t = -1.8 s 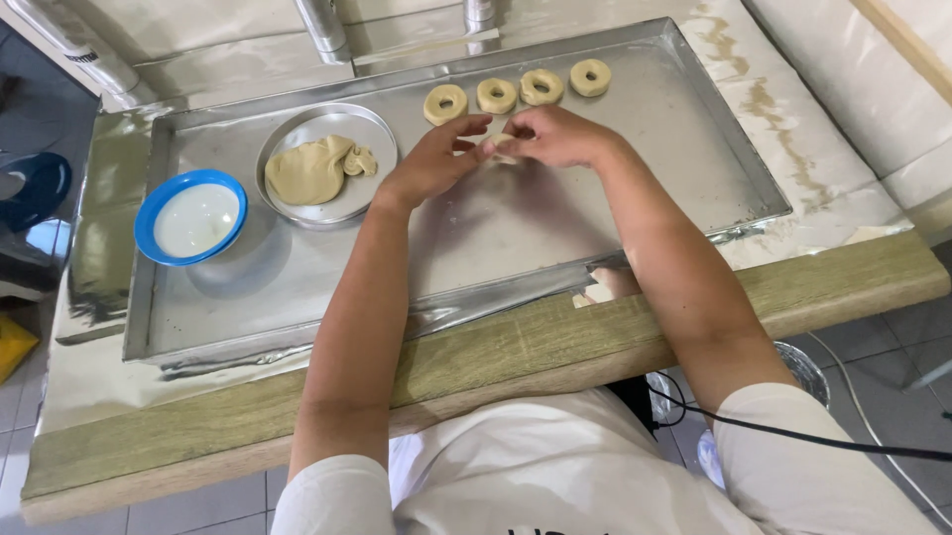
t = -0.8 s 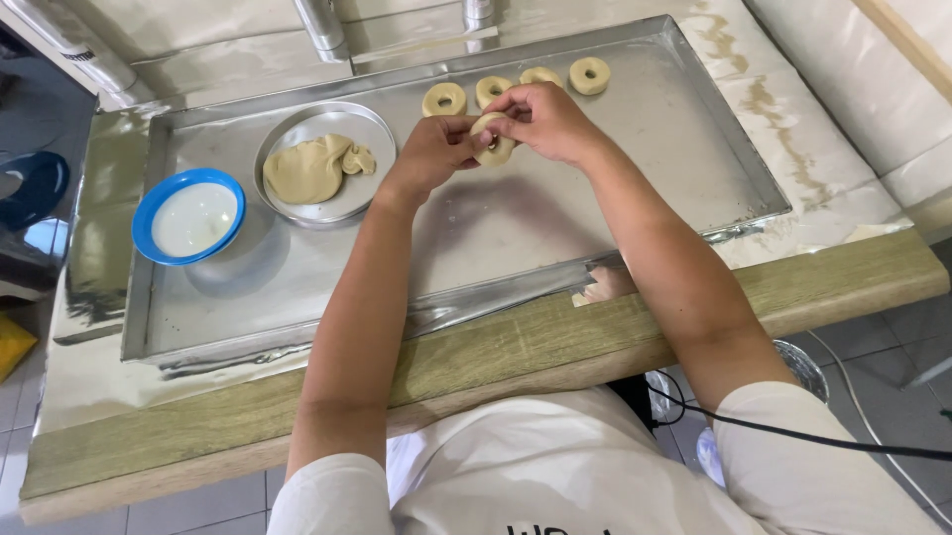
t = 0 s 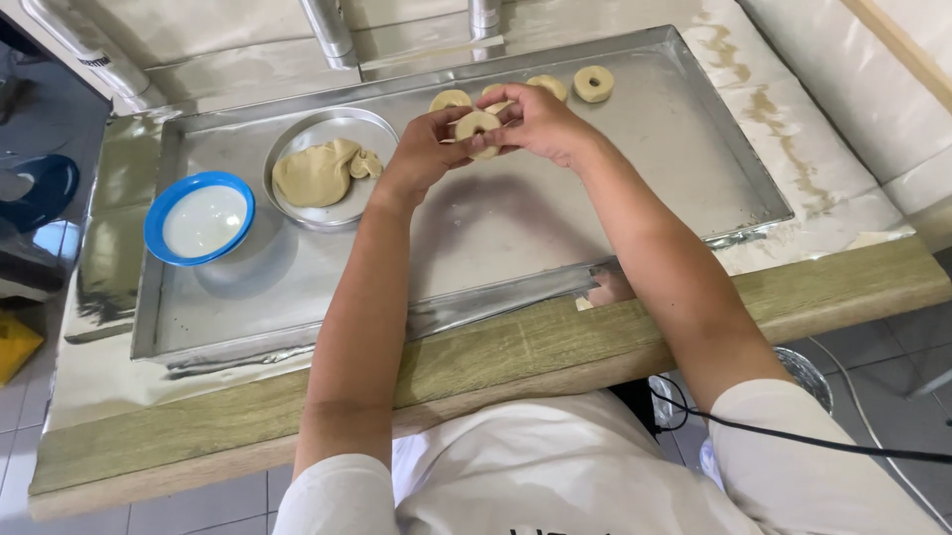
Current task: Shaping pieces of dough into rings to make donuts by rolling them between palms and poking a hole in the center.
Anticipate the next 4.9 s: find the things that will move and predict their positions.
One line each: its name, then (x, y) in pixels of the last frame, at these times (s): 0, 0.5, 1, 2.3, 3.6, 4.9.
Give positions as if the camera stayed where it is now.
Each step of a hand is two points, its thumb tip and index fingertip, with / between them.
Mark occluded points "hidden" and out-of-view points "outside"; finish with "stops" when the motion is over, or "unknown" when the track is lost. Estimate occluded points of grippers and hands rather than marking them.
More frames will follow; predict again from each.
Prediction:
dough ring: (478, 132) (469, 132) (461, 145) (465, 143) stops
left hand: (484, 141)/(477, 111) (469, 134)/(460, 105) (449, 148)/(449, 118) (458, 162)/(452, 132) (459, 180)/(443, 153) (466, 178)/(452, 135)
right hand: (479, 139)/(476, 106) (466, 122)/(466, 101) (457, 128)/(460, 125) (478, 162)/(468, 127) (471, 171)/(472, 147) (478, 176)/(470, 127)

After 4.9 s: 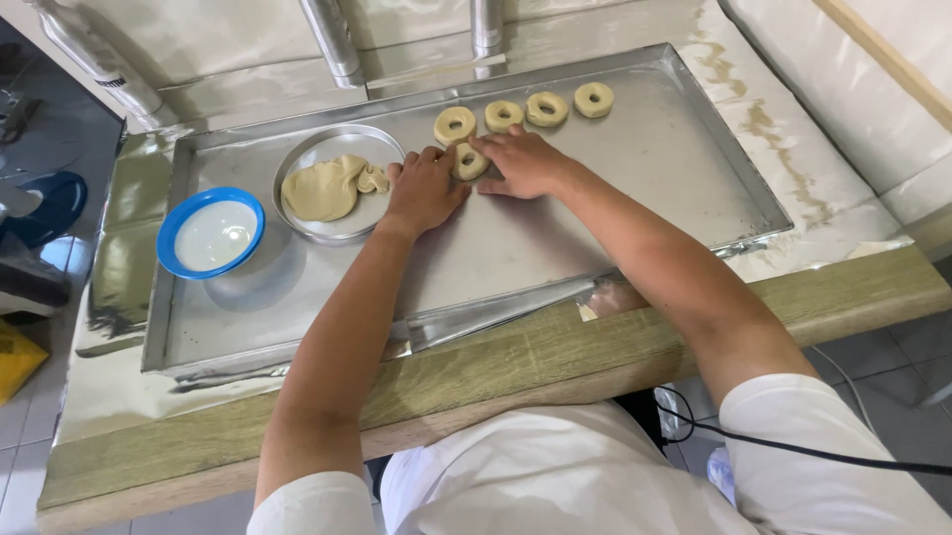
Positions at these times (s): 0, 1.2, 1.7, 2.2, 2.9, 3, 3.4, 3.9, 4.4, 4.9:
right hand: (478, 189)/(470, 142) (482, 189)/(473, 140) (480, 208)/(474, 156) (468, 215)/(455, 162) (475, 200)/(468, 143) (475, 201)/(468, 138) (475, 190)/(472, 159) (469, 191)/(474, 162) (471, 191)/(473, 162) (479, 176)/(473, 141)

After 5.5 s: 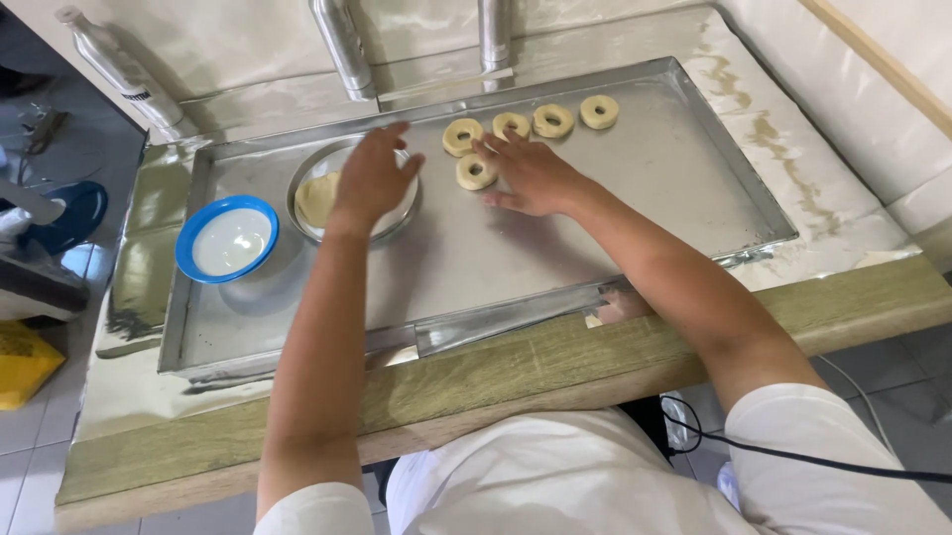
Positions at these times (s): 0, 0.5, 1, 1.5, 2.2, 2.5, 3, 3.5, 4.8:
large dough lump: (315, 199) (315, 199) (315, 199) (315, 199) (315, 199) (315, 199) (315, 199) (315, 199) (314, 168)
left hand: (419, 162)/(405, 125) (308, 249)/(257, 216) (295, 230)/(233, 191) (442, 213)/(442, 149) (506, 202)/(504, 138) (494, 220)/(501, 162) (507, 211)/(504, 149) (386, 195)/(382, 142) (379, 181)/(357, 139)
right hand: (483, 199)/(474, 147) (517, 166)/(509, 121) (520, 165)/(510, 127) (511, 165)/(501, 136) (515, 167)/(507, 139) (516, 166)/(506, 141) (512, 168)/(505, 143) (509, 162)/(499, 139) (360, 159)/(356, 153)

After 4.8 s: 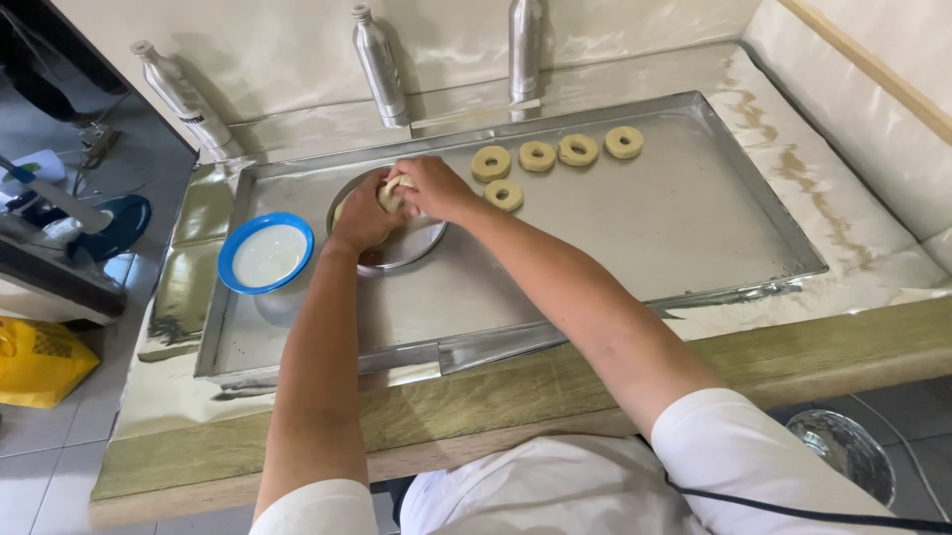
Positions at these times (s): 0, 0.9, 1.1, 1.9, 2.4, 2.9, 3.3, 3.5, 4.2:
large dough lump: (361, 211) (364, 216) (368, 214) (389, 216) (376, 214) (366, 212) (368, 213) (385, 218) (398, 220)
small dough piece: (397, 187) (403, 190) (430, 186) (563, 165) (425, 181) (394, 182) (439, 145) (522, 88) (586, 166)
left hand: (413, 216)/(394, 175) (408, 201)/(401, 199) (402, 193)/(398, 194) (407, 186)/(395, 201) (407, 198)/(387, 189) (398, 200)/(388, 190) (400, 194)/(389, 196) (393, 175)/(385, 195) (407, 207)/(401, 186)
right hand: (396, 194)/(393, 188) (396, 188)/(396, 185) (421, 187)/(415, 187) (552, 132)/(541, 123) (406, 187)/(415, 166) (379, 193)/(383, 181) (428, 144)/(431, 134) (510, 77)/(513, 32) (580, 116)/(557, 121)

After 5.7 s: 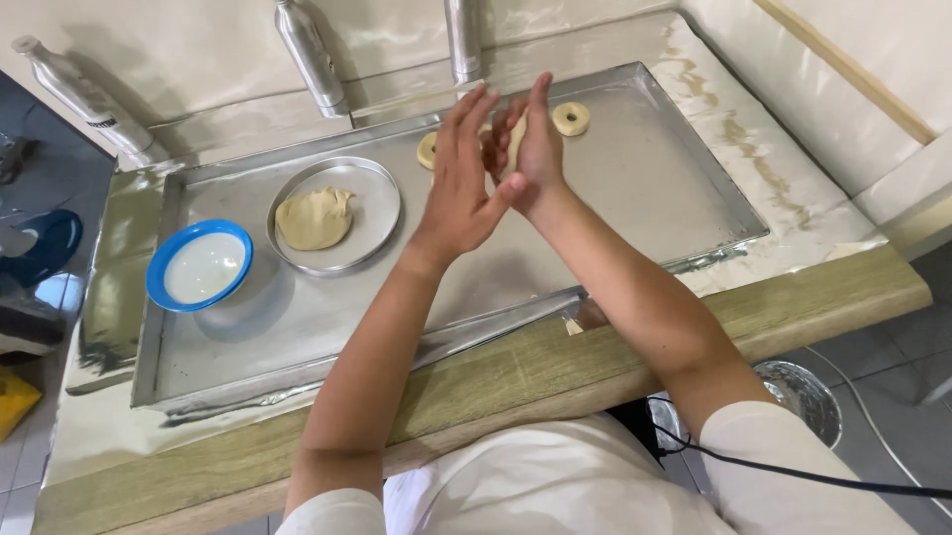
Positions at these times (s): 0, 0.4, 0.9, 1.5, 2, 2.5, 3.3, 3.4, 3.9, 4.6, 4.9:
small dough piece: (516, 143) (441, 175) (469, 186) (540, 83) (529, 110) (501, 120) (446, 175) (456, 186) (501, 163) (412, 161) (465, 193)
left hand: (521, 177)/(494, 96) (481, 152)/(441, 175) (384, 136)/(442, 79) (375, 120)/(491, 66) (544, 205)/(533, 146) (510, 160)/(491, 109) (416, 131)/(414, 102) (374, 144)/(406, 87) (521, 180)/(498, 135) (419, 133)/(404, 151) (366, 150)/(409, 90)
right hand: (554, 72)/(519, 127) (513, 94)/(412, 113) (451, 213)/(428, 164) (597, 53)/(532, 52) (509, 82)/(485, 103) (539, 50)/(469, 89) (445, 183)/(424, 115) (431, 198)/(410, 150) (516, 85)/(515, 137) (466, 149)/(436, 119) (449, 220)/(452, 164)

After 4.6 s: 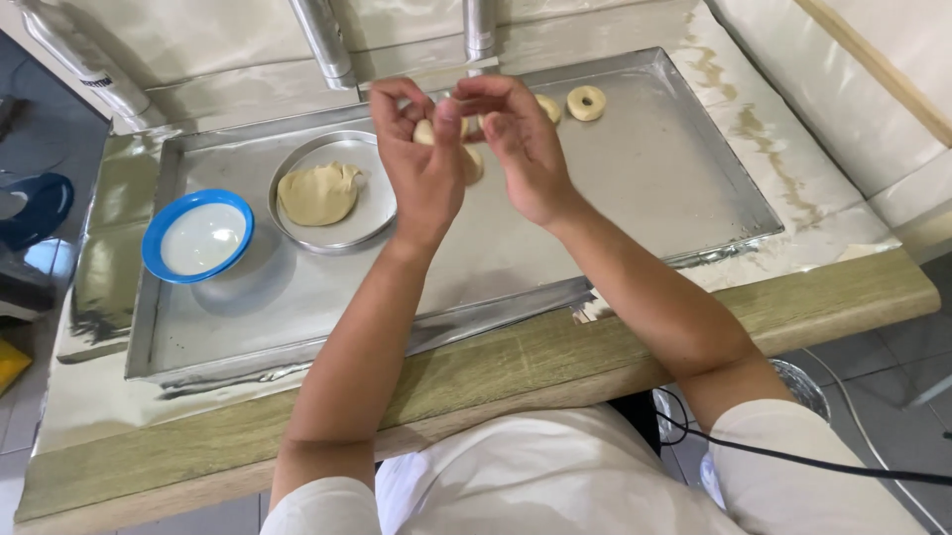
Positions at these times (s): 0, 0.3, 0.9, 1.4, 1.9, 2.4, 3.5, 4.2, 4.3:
small dough piece: (433, 132) (486, 169) (483, 167) (488, 183) (512, 181) (492, 172) (507, 173) (475, 189) (454, 171)
left hand: (443, 103)/(425, 122) (386, 119)/(432, 59) (451, 143)/(492, 137) (456, 133)/(470, 181) (440, 131)/(517, 90) (465, 168)/(506, 155) (479, 188)/(494, 160) (524, 151)/(482, 196) (507, 127)/(460, 178)
right hand: (492, 122)/(460, 90) (472, 194)/(475, 138) (504, 135)/(487, 93) (558, 186)/(540, 131) (500, 204)/(511, 195) (545, 126)/(507, 56) (559, 133)/(521, 150) (623, 137)/(544, 58) (609, 163)/(528, 108)

